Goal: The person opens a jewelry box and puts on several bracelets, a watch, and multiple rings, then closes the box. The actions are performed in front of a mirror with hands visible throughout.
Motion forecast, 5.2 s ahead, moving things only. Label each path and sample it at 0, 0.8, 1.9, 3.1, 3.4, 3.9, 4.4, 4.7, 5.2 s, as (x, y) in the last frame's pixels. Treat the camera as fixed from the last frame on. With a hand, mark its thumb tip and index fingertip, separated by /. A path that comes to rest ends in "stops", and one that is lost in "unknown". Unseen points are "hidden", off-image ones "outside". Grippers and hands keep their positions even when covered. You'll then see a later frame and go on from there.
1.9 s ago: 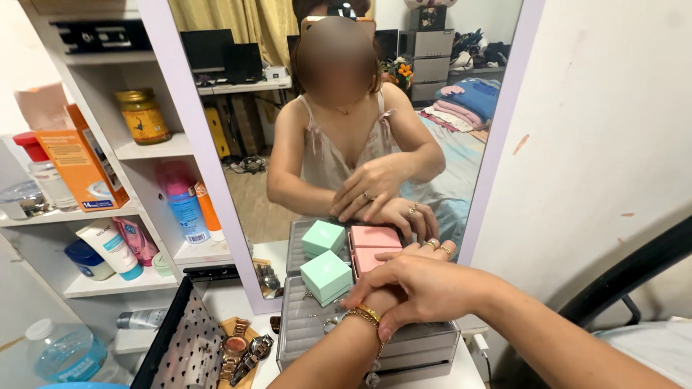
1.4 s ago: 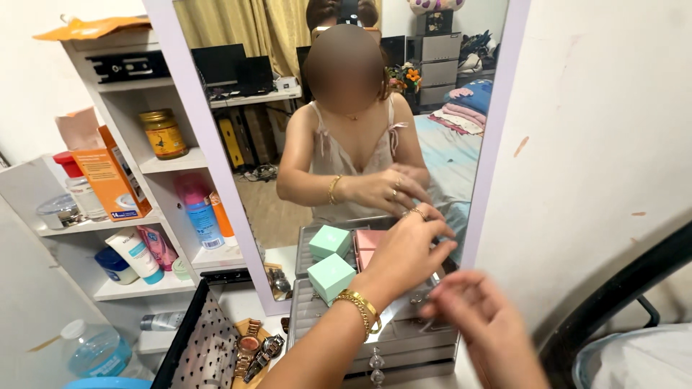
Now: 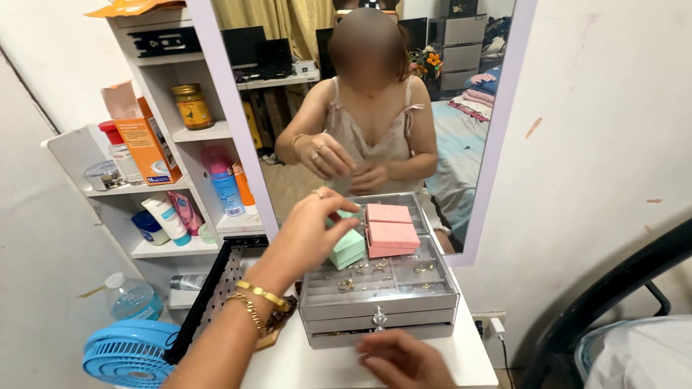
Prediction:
rose gold watch: (268, 304) (268, 304) (274, 279) (337, 243) (412, 268) (459, 281) (446, 296) (442, 292) (444, 252)
left hand: (355, 223)/(353, 213) (280, 258)/(273, 259) (272, 290)/(268, 291) (322, 246)/(329, 234) (397, 267)/(399, 251) (443, 303)/(436, 272) (412, 297)/(346, 238) (394, 280)/(401, 253) (401, 287)/(405, 268)
right hand: (372, 361)/(366, 337) (412, 345)/(413, 338) (405, 349)/(408, 342) (410, 292)/(401, 292) (396, 290)/(381, 287) (386, 243)/(396, 191) (383, 258)/(373, 213) (384, 260)/(373, 213) (426, 226)/(397, 209)

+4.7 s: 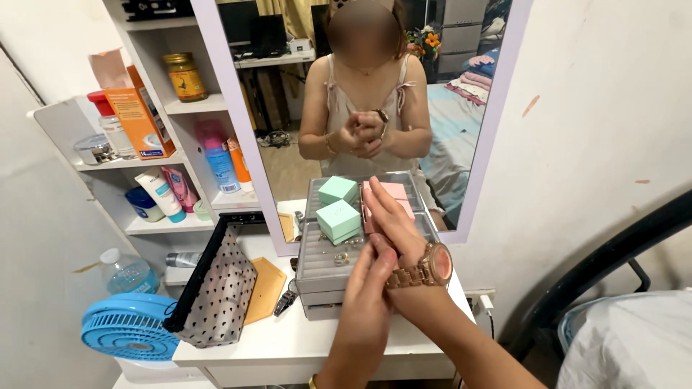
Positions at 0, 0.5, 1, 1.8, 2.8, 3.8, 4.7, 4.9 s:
rose gold watch: (430, 267) (433, 230) (431, 238) (446, 234) (429, 250) (437, 247) (415, 270) (423, 268)
left hand: (384, 255)/(392, 231) (391, 262)/(396, 245) (421, 256)/(406, 238) (423, 264)/(409, 241) (409, 279)/(418, 266) (415, 283)/(420, 275) (451, 235)/(427, 224) (424, 224)/(423, 218)
right hand: (375, 236)/(365, 190) (416, 205)/(388, 188) (419, 201)/(388, 186) (399, 183)/(400, 146) (333, 226)/(325, 218) (331, 208)/(325, 204) (330, 234)/(325, 215) (328, 218)/(329, 205)

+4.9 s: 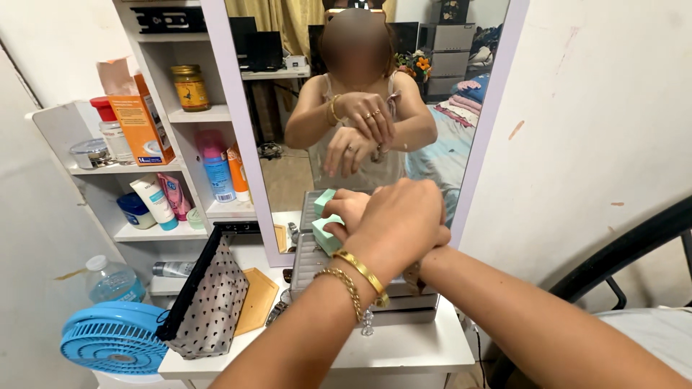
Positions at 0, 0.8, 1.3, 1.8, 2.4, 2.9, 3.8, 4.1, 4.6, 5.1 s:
rose gold watch: (414, 277) (422, 240) (433, 240) (440, 223) (426, 219) (427, 219) (415, 218) (415, 219) (413, 231) (404, 242)
left hand: (416, 234)/(414, 228) (450, 232)/(428, 215) (454, 211)/(441, 182) (404, 236)/(396, 231) (397, 255)/(409, 257) (403, 264)/(410, 256) (391, 252)/(394, 244) (388, 254)/(390, 244) (397, 267)/(391, 245) (391, 261)/(377, 250)
right hand: (322, 227)/(323, 214) (337, 226)/(336, 209) (324, 230)/(328, 218) (326, 215)/(329, 218) (309, 202)/(302, 211) (307, 189)/(296, 198) (295, 181)/(284, 190) (294, 182)/(280, 194) (297, 185)/(278, 194) (292, 197)/(279, 207)

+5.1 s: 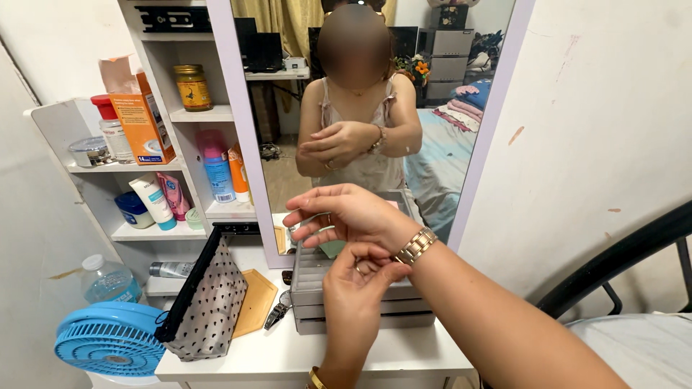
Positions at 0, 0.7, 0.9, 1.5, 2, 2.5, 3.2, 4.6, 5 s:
rose gold watch: (416, 246) (415, 272) (414, 280) (417, 280) (428, 279) (424, 262) (417, 260) (410, 287) (454, 269)
left hand: (404, 265)/(389, 254) (385, 287)/(417, 256) (382, 296)/(413, 263) (373, 302)/(401, 261) (382, 297)/(400, 269) (390, 288)/(395, 281) (393, 278)/(393, 269) (399, 299)/(414, 258) (399, 297)/(408, 269)
right hand: (306, 199)/(292, 208) (276, 244)/(266, 243) (275, 239)/(262, 240) (306, 210)/(292, 213) (321, 187)/(305, 190) (319, 197)/(310, 203) (315, 206)/(308, 210) (289, 247)/(284, 259) (333, 219)/(329, 220)

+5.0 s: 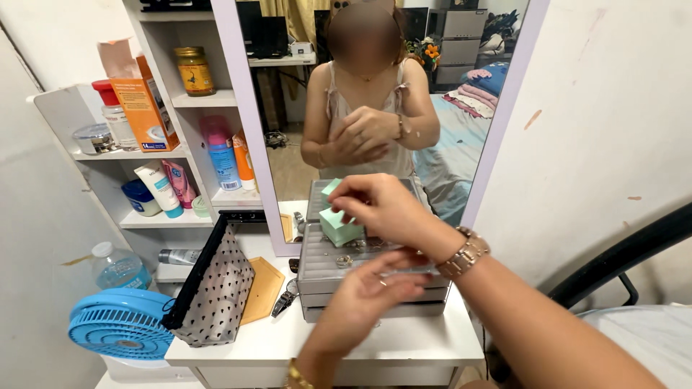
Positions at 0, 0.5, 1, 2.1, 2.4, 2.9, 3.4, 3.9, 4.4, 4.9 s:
rose gold watch: (464, 255) (484, 275) (485, 295) (545, 303) (539, 316) (547, 316) (551, 317) (555, 317) (559, 319) (573, 339)
gray jewelry box drawer: (319, 300) (319, 300) (319, 300) (319, 300) (319, 300) (373, 289) (376, 303) (378, 312) stops
left hand: (406, 283)/(415, 254) (446, 278)/(432, 264) (466, 318)/(504, 292) (334, 243)/(331, 231) (376, 287)/(367, 279) (380, 299)/(368, 292) (385, 332)/(373, 329) (388, 350)/(376, 349) (387, 357)/(375, 358) (387, 362)/(375, 361)
right hand: (337, 203)/(333, 204) (379, 250)/(381, 233) (375, 277)/(367, 251) (422, 244)/(423, 238) (427, 250)/(428, 247) (424, 259)/(432, 249) (424, 266)/(433, 249) (426, 267)/(430, 251) (429, 266)/(427, 250) (449, 273)/(442, 260)

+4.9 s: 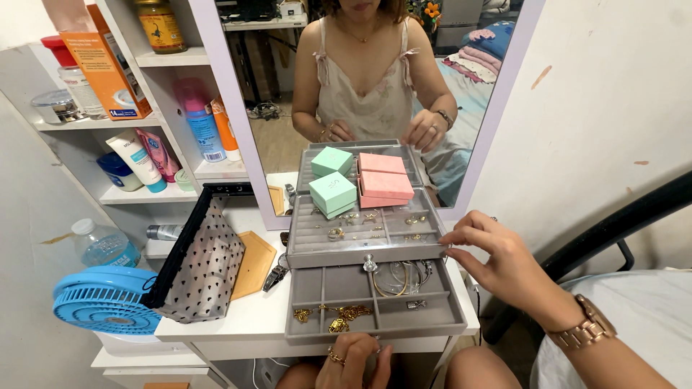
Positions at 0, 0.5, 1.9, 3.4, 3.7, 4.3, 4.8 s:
rose gold watch: (585, 324) (573, 337) (560, 319) (577, 328) (567, 334) (559, 333) (540, 351)
gray jewelry box drawer: (375, 301) (374, 303) (373, 304) (381, 286) stops
thin silver bangle: (407, 276) (407, 276) (410, 280) (407, 245) (408, 251) (422, 258) (425, 223)
left hand: (385, 347)/(373, 347) (385, 348)/(372, 348) (384, 342)/(371, 343) (387, 263)/(377, 256) (381, 243)/(383, 246) (395, 246)/(407, 253) (383, 239)/(395, 227)
right hand: (450, 256)/(444, 243) (437, 282)/(428, 268) (422, 293)/(423, 285) (433, 232)/(429, 239) (429, 232)/(423, 240) (428, 239)/(413, 232) (442, 226)/(431, 233)

